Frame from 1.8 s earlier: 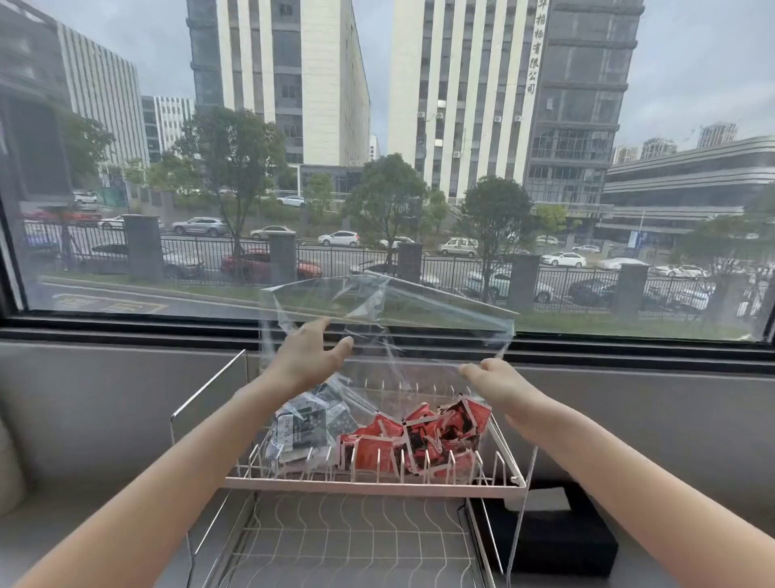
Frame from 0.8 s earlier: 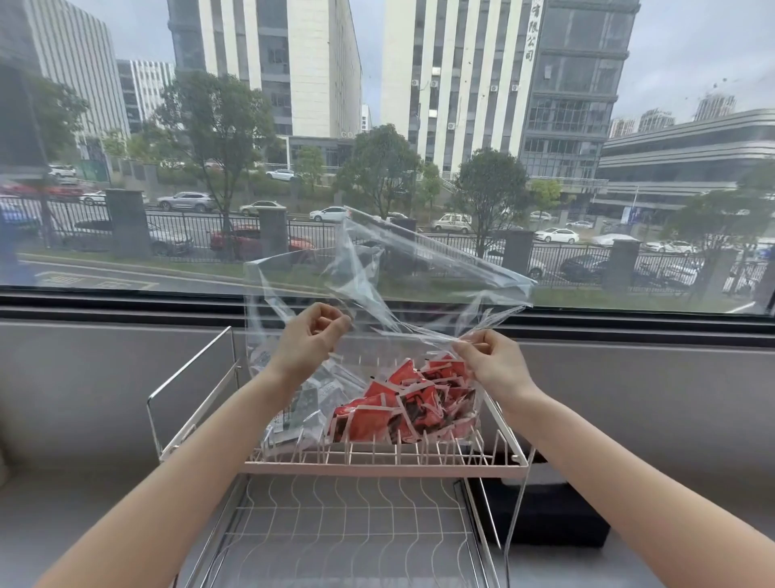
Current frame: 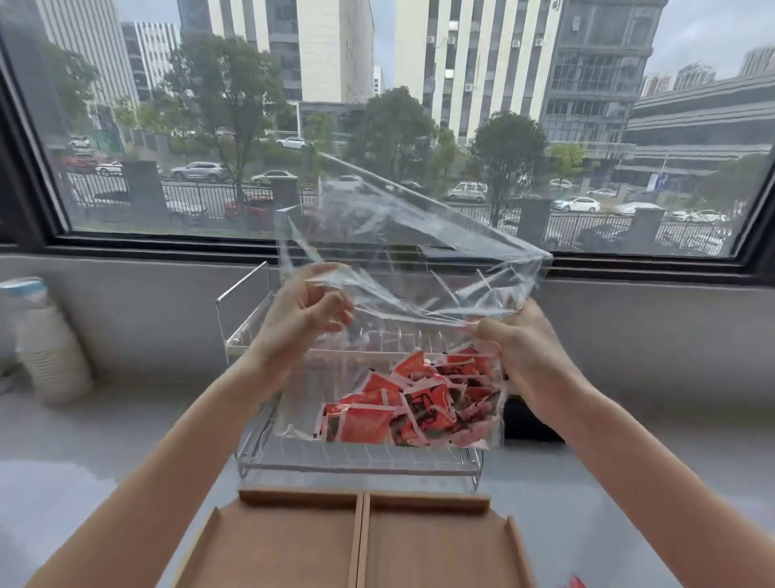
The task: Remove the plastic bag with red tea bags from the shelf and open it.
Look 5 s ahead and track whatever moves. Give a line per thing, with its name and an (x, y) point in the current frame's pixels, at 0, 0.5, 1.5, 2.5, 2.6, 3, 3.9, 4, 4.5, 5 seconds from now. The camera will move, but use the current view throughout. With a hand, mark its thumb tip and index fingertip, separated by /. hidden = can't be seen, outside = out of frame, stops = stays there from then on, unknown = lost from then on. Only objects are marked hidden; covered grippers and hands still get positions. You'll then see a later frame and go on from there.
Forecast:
clear plastic bag for red tea bags: (409, 321) (402, 489) (382, 498) (379, 509) (380, 510) (374, 508) (372, 510) (371, 506) (373, 503) (376, 498)
pile of red tea bags: (409, 401) (392, 573) outside outside outside outside outside outside stops
left hand: (350, 294)/(350, 266) (331, 478)/(354, 451) (308, 415)/(317, 419) (321, 435)/(344, 436) (320, 436)/(340, 440) (353, 385)/(351, 392) (333, 390)/(323, 427) (328, 390)/(319, 424) (317, 384)/(311, 419) (309, 380)/(308, 415)
right hand: (462, 330)/(477, 299) (476, 485)/(466, 471) (466, 416)/(492, 378) (388, 375)/(376, 374) (398, 364)/(385, 366) (357, 400)/(368, 380) (376, 437)/(384, 435) (383, 427)/(388, 433) (411, 438)/(416, 416) (442, 380)/(443, 384)

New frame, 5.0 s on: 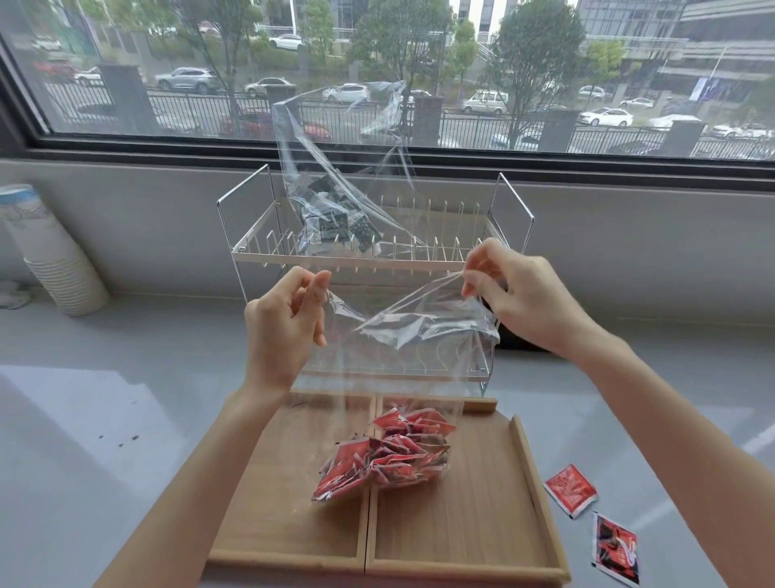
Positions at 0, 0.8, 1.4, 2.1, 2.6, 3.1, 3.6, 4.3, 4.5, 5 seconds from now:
clear plastic bag for red tea bags: (394, 382) (397, 371) (396, 369) (384, 377) (395, 351) (415, 368) (422, 417) (482, 493) (501, 508) (509, 481)
pile of red tea bags: (386, 455) (387, 456) (389, 452) (387, 458) (407, 442) (423, 453) (422, 497) (495, 524) (501, 534) (476, 486)
left hand: (322, 270)/(323, 305) (324, 271)/(323, 305) (317, 292)/(319, 281) (319, 413)/(319, 382) (303, 383)/(317, 375) (368, 434)/(365, 434) (369, 419)/(366, 452) (425, 495)/(440, 527) (441, 509)/(456, 530) (412, 480)/(432, 464)
right hand: (463, 273)/(463, 277) (490, 278)/(492, 282) (514, 340)/(487, 314) (454, 419)/(441, 421) (481, 400)/(467, 407) (488, 426)/(469, 429) (509, 455)/(514, 496) (574, 467)/(589, 497) (590, 486)/(585, 491) (607, 453)/(575, 444)

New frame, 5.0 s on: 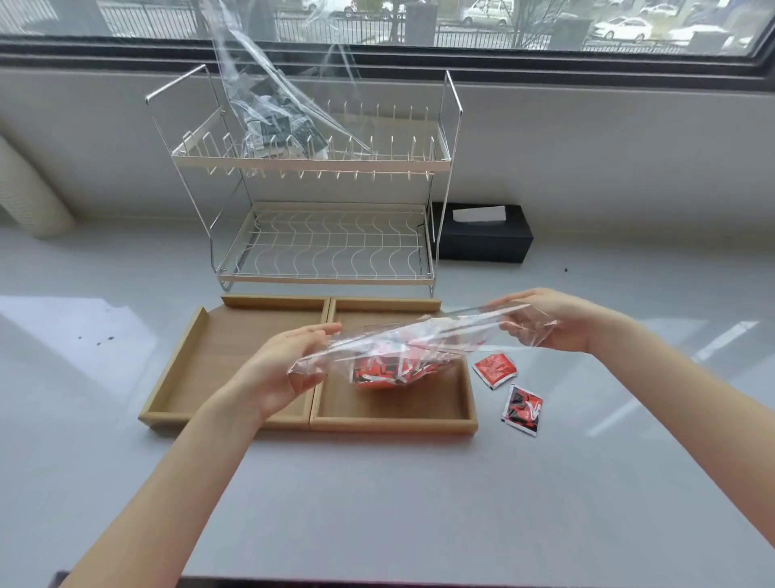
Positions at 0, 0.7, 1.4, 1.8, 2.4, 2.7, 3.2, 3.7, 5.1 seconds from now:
clear plastic bag for red tea bags: (418, 343) (398, 214) (402, 262) (422, 305) (419, 324) (428, 345) (412, 318) (405, 295) (514, 308)
pile of red tea bags: (406, 361) (388, 337) stops
left hand: (332, 342)/(350, 330) (291, 210)/(306, 198) (289, 253)/(315, 225) (319, 309)/(331, 245) (345, 314)/(341, 296) (367, 307)/(357, 295) (325, 279)/(322, 277) (308, 248)/(303, 247) (468, 267)/(449, 257)
right hand: (507, 322)/(479, 315) (508, 173)/(501, 171) (508, 202)/(479, 196) (493, 281)/(475, 247) (511, 307)/(509, 271) (520, 279)/(515, 260) (502, 267)/(494, 258) (495, 267)/(487, 261) (568, 266)/(573, 269)

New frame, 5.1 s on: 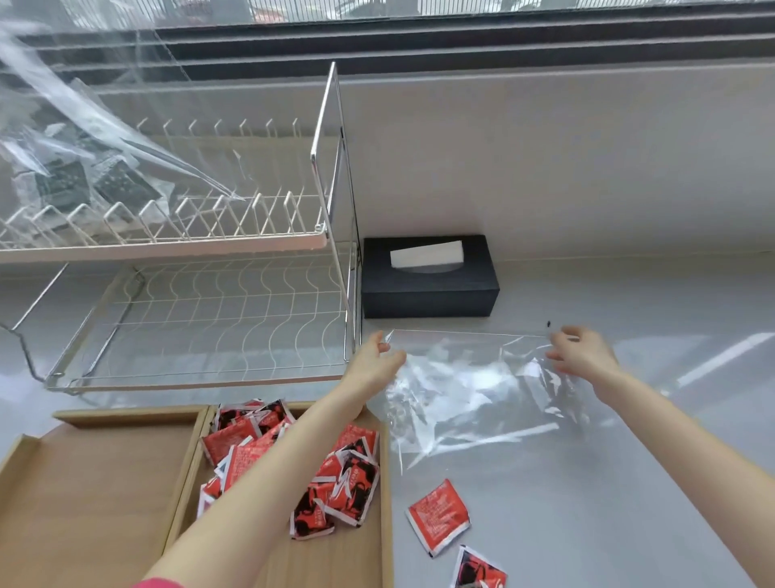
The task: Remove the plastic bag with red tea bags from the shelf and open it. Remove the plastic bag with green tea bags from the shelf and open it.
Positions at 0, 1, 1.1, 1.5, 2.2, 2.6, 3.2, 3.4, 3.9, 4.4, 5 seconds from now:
clear plastic bag with green tea bags: (91, 127) (91, 127) (91, 127) (91, 127) (91, 127) (90, 102) outside outside outside (157, 466) (192, 447)
left hand: (402, 352)/(383, 329) (322, 375)/(326, 335) (291, 372)/(294, 327) (24, 296)/(51, 255) outside (33, 126)/(43, 147) outside outside outside (40, 490)/(29, 503) outside
right hand: (550, 336)/(558, 331) (450, 370)/(442, 320) (411, 377)/(402, 321) (152, 304)/(151, 256) (151, 107)/(171, 82) (166, 89)/(182, 67) outside outside (181, 260)/(145, 312) (286, 458)/(272, 457) (298, 441)/(310, 405)

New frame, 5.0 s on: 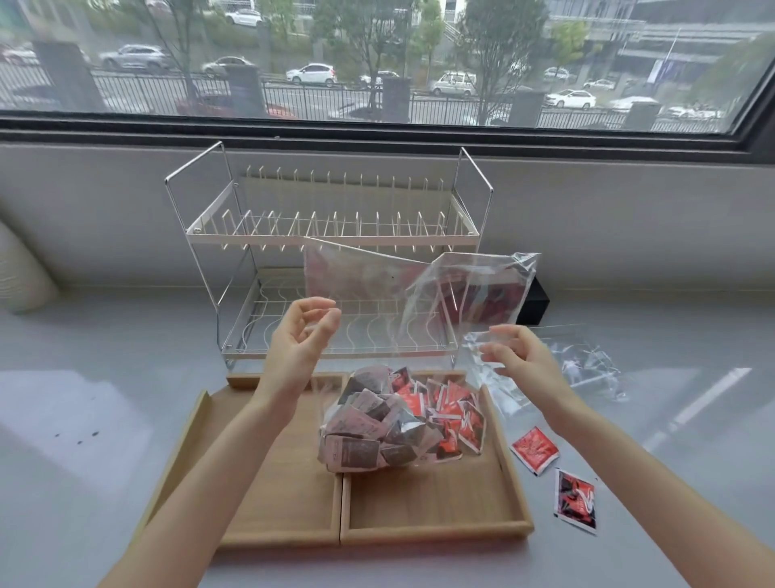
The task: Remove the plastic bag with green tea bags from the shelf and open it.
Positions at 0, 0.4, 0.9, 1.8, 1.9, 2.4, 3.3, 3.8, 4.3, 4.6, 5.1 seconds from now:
clear plastic bag with green tea bags: (400, 361) (407, 360) (403, 374) (391, 385) (392, 386) (390, 387) (387, 374) (391, 379) (394, 374) stops
left hand: (343, 308)/(339, 302) (342, 278)/(344, 274) (359, 297)/(369, 288) (356, 312)/(342, 314) (356, 311)/(341, 314) (342, 305)/(331, 314) (346, 294)/(334, 290) (350, 296)/(352, 296) (346, 296)/(350, 303) (341, 296)/(346, 303) (338, 298)/(340, 305)
right hand: (488, 343)/(485, 328) (523, 287)/(527, 266) (360, 273)/(360, 289) (341, 299)/(345, 330) (338, 305)/(343, 328) (325, 303)/(339, 302) (351, 246)/(338, 255) (369, 299)/(363, 305) (386, 268)/(369, 281) (401, 269)/(405, 294) (420, 274)/(405, 292)

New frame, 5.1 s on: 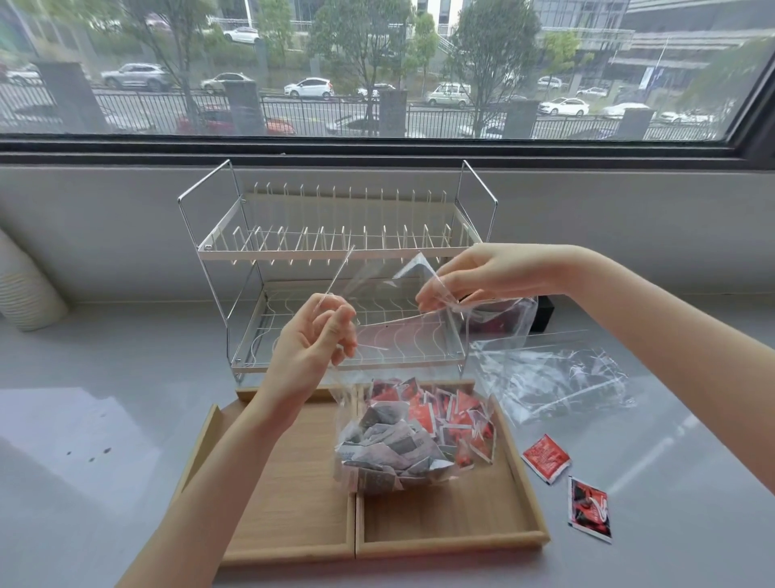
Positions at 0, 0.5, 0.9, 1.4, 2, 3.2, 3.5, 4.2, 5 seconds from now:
clear plastic bag with green tea bags: (409, 382) (404, 362) (405, 364) (406, 357) (401, 356) (404, 353) (404, 361) (404, 361) (356, 356)
left hand: (352, 313)/(354, 320) (331, 297)/(331, 312) (323, 296)/(326, 312) (314, 292)/(316, 310) (307, 296)/(309, 313) (300, 286)/(305, 287) (332, 362)/(307, 298) (352, 416)/(349, 402) (319, 434)/(338, 436)
right hand: (430, 287)/(415, 305) (433, 226)/(425, 237) (455, 267)/(444, 289) (459, 235)/(455, 248) (463, 227)/(444, 242) (511, 223)/(488, 197) (476, 355)/(469, 326) (492, 360)/(449, 379) (455, 338)/(451, 348)

